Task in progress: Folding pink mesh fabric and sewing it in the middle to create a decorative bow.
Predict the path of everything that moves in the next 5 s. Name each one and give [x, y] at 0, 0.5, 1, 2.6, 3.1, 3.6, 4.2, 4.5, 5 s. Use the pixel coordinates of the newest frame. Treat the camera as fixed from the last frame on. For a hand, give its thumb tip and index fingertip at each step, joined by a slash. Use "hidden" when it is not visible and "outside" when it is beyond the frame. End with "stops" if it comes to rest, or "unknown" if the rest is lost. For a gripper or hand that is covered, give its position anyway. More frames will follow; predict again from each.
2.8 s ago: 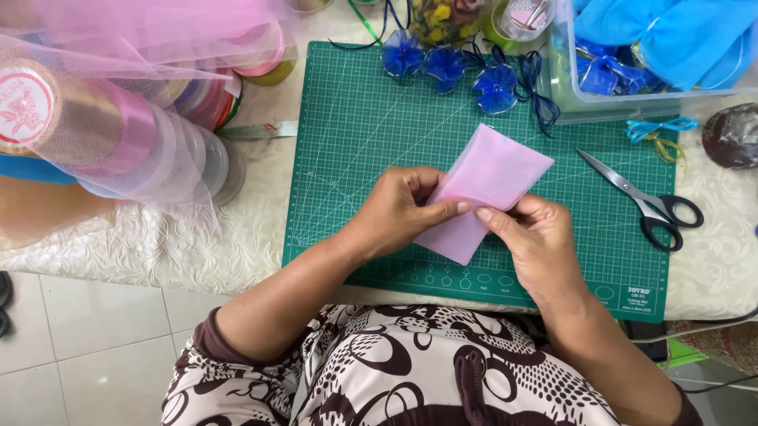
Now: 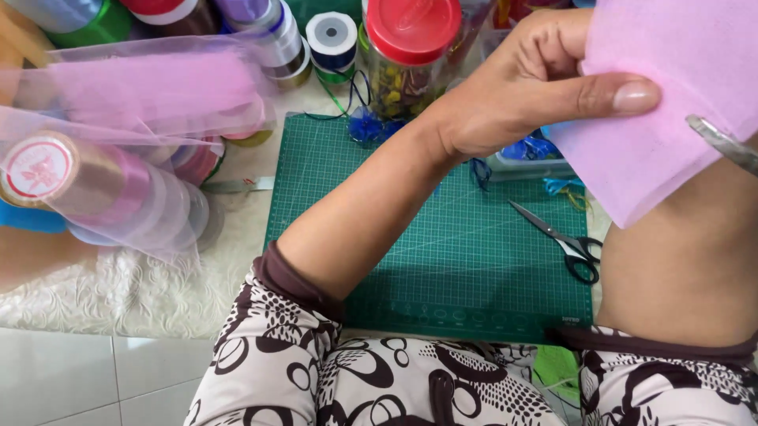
folded pink mesh fabric with metal clip: [669, 101] [483, 92] hidden outside outside outside [536, 30] [543, 36] [541, 43]
needle with white thread: hidden hidden [539, 73] hidden hidden hidden [514, 210] [526, 197] [534, 190]
left hand: [636, 103]/[656, 92] [463, 45]/[496, 33] unknown

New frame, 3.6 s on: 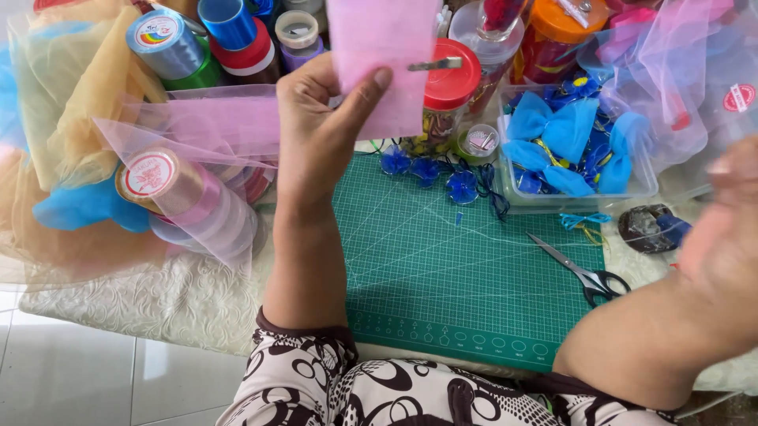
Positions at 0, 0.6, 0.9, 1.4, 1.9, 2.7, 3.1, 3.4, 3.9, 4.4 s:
folded pink mesh fabric with metal clip: [383, 62] [493, 101] [499, 105] [499, 110] [503, 115] [493, 113] [490, 108] [490, 109] [485, 103] [492, 121]
needle with white thread: hidden [491, 237] [501, 227] [508, 222] stops
left hand: [386, 70]/[384, 88] [473, 125]/[431, 151] [478, 129]/[434, 152] [479, 133]/[444, 150] [482, 138]/[450, 150] [485, 140]/[444, 141] [481, 135]/[463, 127] [482, 136]/[463, 125] [481, 132]/[466, 118] [482, 144]/[475, 125]
right hand: [746, 166]/[726, 178] [519, 155]/[523, 117] [517, 151]/[516, 124] [512, 150]/[516, 133] [511, 146]/[515, 139] [502, 149]/[504, 145] [501, 152]/[507, 150] [503, 154]/[507, 151] [514, 151]/[509, 138] [515, 153]/[516, 144]

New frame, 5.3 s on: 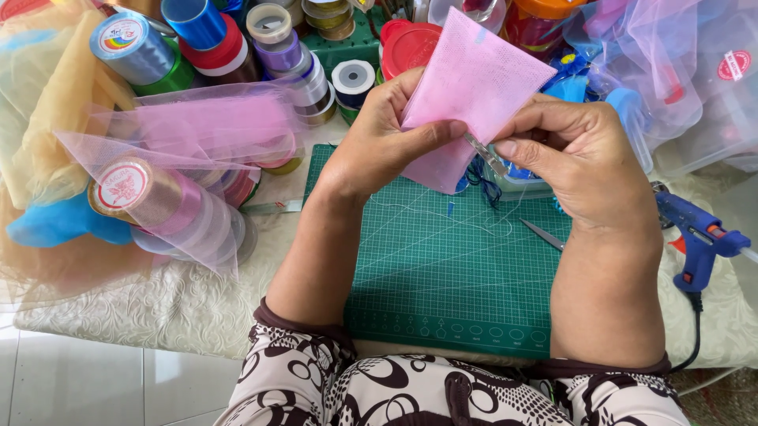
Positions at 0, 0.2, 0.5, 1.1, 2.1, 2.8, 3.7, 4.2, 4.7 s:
folded pink mesh fabric with metal clip: [470, 101] [472, 101] [472, 100] [471, 101] [474, 102] [472, 90] [388, 72] [270, 59] [326, 60]
needle with white thread: [503, 213] [504, 213] [500, 210] [500, 211] [494, 208] [488, 196] hidden hidden [525, 220]
left hand: [463, 127]/[463, 97] [464, 129]/[464, 99] [462, 128]/[463, 99] [463, 127]/[461, 99] [465, 124]/[453, 107] [467, 113]/[440, 112] [392, 85]/[374, 66] [276, 49]/[251, 54] [340, 54]/[318, 37]
right hand: [494, 146]/[491, 134] [493, 147]/[488, 135] [493, 148]/[488, 134] [495, 149]/[491, 135] [486, 134]/[497, 134] [484, 127]/[493, 115] unknown

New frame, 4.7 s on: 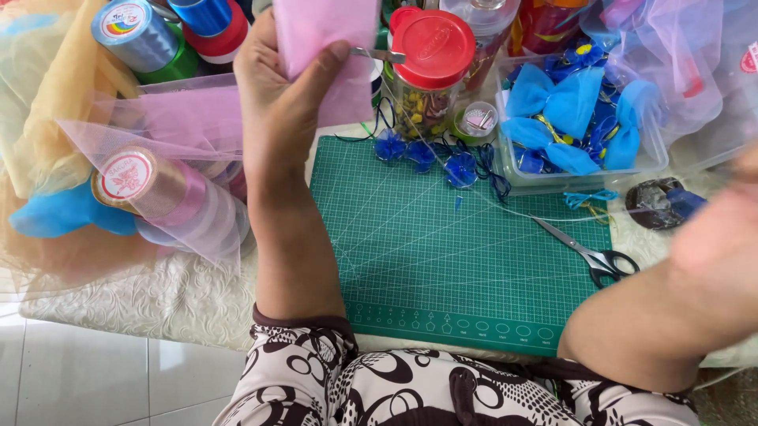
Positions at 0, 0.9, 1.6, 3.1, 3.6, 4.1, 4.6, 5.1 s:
folded pink mesh fabric with metal clip: [329, 47] [387, 55] [403, 59] [387, 55] [387, 55] [429, 77] [485, 98] [490, 102]
needle with white thread: [533, 217] [432, 159] [432, 138] hidden hidden [552, 178] [519, 202] [520, 202]
left hand: [344, 41]/[322, 23] [397, 64]/[382, 35] [410, 68]/[401, 31] [394, 69]/[382, 39] [394, 69]/[378, 46] [426, 93]/[415, 68] [475, 130]/[479, 95] [481, 136]/[483, 106]
right hand: outside/[694, 164] [428, 180]/[444, 157] [415, 153]/[428, 148] unknown

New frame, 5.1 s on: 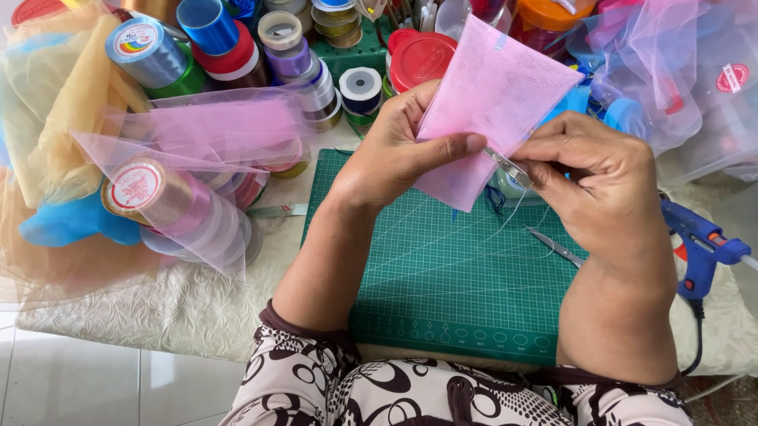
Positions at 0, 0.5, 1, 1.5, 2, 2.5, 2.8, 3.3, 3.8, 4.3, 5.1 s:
folded pink mesh fabric with metal clip: [488, 112] [494, 115] [495, 115] [498, 117] [499, 120] [500, 116] [500, 116] [501, 113] [495, 106] [500, 107] [422, 95]
needle with white thread: [518, 207] [519, 207] [520, 207] [521, 206] [521, 206] [522, 206] [513, 206] [521, 206] [528, 193] [500, 206] hidden
left hand: [480, 143]/[482, 115] [482, 144]/[486, 118] [485, 145]/[485, 118] [488, 146]/[489, 119] [488, 148]/[491, 120] [490, 143]/[486, 118] [491, 140]/[483, 119] [490, 138]/[476, 124] [490, 135]/[476, 119] [495, 135]/[475, 122] [416, 117]/[397, 105]
right hand: [519, 159]/[505, 151] [514, 154]/[511, 149] [516, 156]/[513, 149] [516, 156]/[517, 154] [520, 156]/[522, 152] [556, 146]/[574, 124] [558, 146]/[577, 123] [547, 144]/[563, 121] [546, 123]/[558, 124] [505, 134]/[508, 132] unknown

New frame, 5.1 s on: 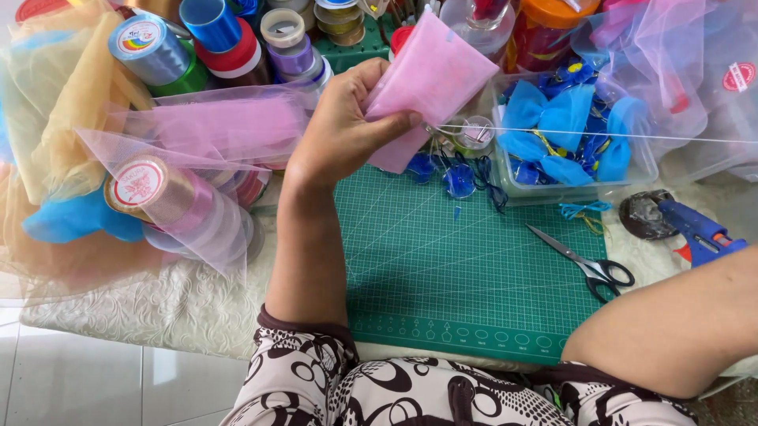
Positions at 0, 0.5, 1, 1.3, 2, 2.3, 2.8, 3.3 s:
folded pink mesh fabric with metal clip: [424, 92] [382, 80] [402, 77] [410, 81] [425, 89] [425, 91] [429, 92] [434, 92]
needle with white thread: hidden hidden [557, 219] [447, 134] [466, 147] [465, 154] [458, 150] [474, 142]
left hand: [418, 114]/[400, 103] [382, 100]/[365, 89] [401, 94]/[382, 85] [411, 98]/[398, 76] [424, 111]/[405, 94] [424, 113]/[412, 89] [425, 121]/[415, 90] [426, 117]/[398, 113]

